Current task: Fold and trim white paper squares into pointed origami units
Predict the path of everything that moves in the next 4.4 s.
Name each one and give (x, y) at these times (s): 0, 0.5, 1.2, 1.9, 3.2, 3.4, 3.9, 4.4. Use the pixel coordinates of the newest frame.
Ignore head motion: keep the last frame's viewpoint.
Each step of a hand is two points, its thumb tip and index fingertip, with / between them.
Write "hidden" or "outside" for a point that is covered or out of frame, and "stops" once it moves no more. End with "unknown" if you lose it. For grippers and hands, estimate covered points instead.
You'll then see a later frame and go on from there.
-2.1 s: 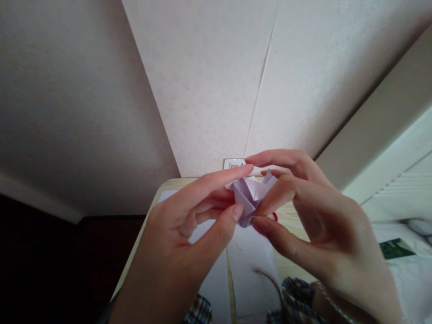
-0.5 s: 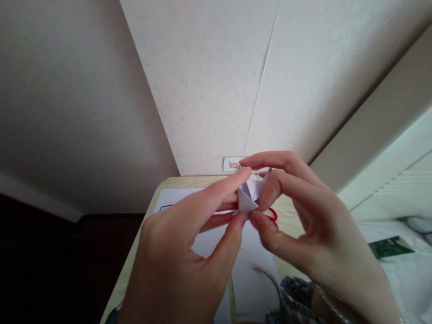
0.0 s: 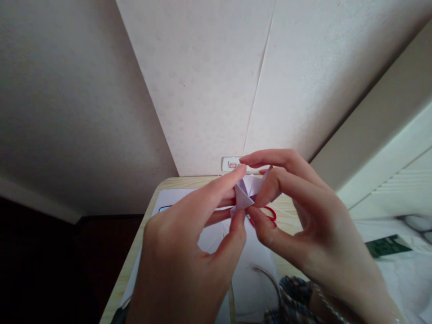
white folded origami piece: (247, 194) (249, 197) (246, 194) (249, 196) (258, 194) (260, 194) (256, 198) (262, 221)
left hand: (237, 209)/(246, 169) (240, 212)/(250, 172) (231, 215)/(243, 173) (235, 212)/(249, 174) (244, 205)/(269, 193) (248, 206)/(264, 177) (240, 211)/(255, 173) (240, 207)/(260, 190)
right hand: (250, 207)/(266, 222) (253, 209)/(266, 224) (248, 213)/(259, 224) (248, 207)/(258, 219) (265, 203)/(271, 215) (268, 203)/(272, 213) (270, 204)/(271, 212) (267, 203)/(268, 205)

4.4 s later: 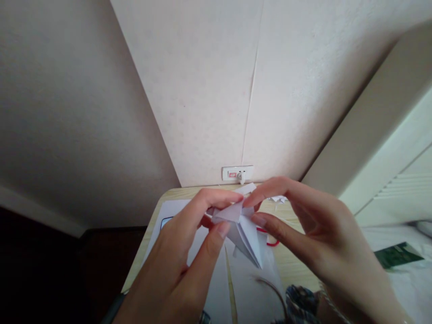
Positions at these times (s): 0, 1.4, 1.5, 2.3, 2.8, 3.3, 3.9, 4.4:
white folded origami piece: (240, 227) (231, 229) (230, 229) (229, 230) (230, 231) (233, 234) (236, 233) (243, 241)
left hand: (222, 215)/(240, 199) (217, 208)/(232, 209) (219, 209)/(233, 209) (219, 211)/(235, 211) (221, 210)/(236, 213) (225, 210)/(237, 209) (231, 210)/(246, 211) (232, 212)/(246, 212)
right hand: (244, 211)/(245, 213) (242, 209)/(247, 216) (241, 209)/(247, 217) (243, 210)/(250, 222) (247, 209)/(250, 224) (245, 224)/(251, 227) (241, 221)/(265, 243) (251, 224)/(265, 245)

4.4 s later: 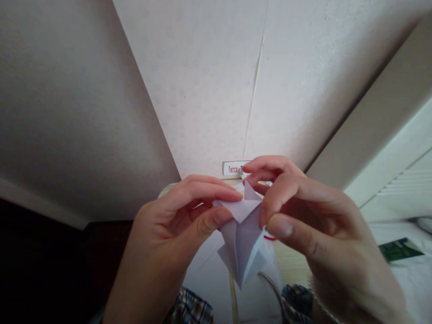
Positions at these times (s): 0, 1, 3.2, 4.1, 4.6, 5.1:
white folded origami piece: (242, 234) (236, 220) (248, 251) (239, 226) (239, 222) (235, 218)
left hand: (231, 203)/(246, 203) (226, 200)/(239, 199) (248, 207)/(253, 211) (238, 201)/(245, 203) (236, 200)/(244, 203) (245, 211)/(245, 203)
right hand: (251, 215)/(267, 238) (243, 200)/(258, 225) (278, 220)/(279, 236) (249, 207)/(259, 223) (246, 202)/(256, 217) (249, 202)/(257, 219)

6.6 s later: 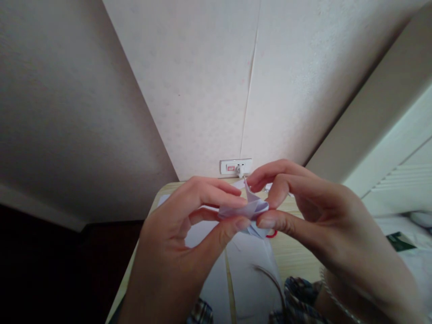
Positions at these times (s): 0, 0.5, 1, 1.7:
white folded origami piece: (248, 213) (256, 221) (250, 216) (254, 218)
left hand: (247, 210)/(252, 210) (238, 210)/(250, 214) stops
right hand: (243, 211)/(266, 225) (244, 217)/(274, 230) (238, 207)/(264, 221) (250, 204)/(271, 226)

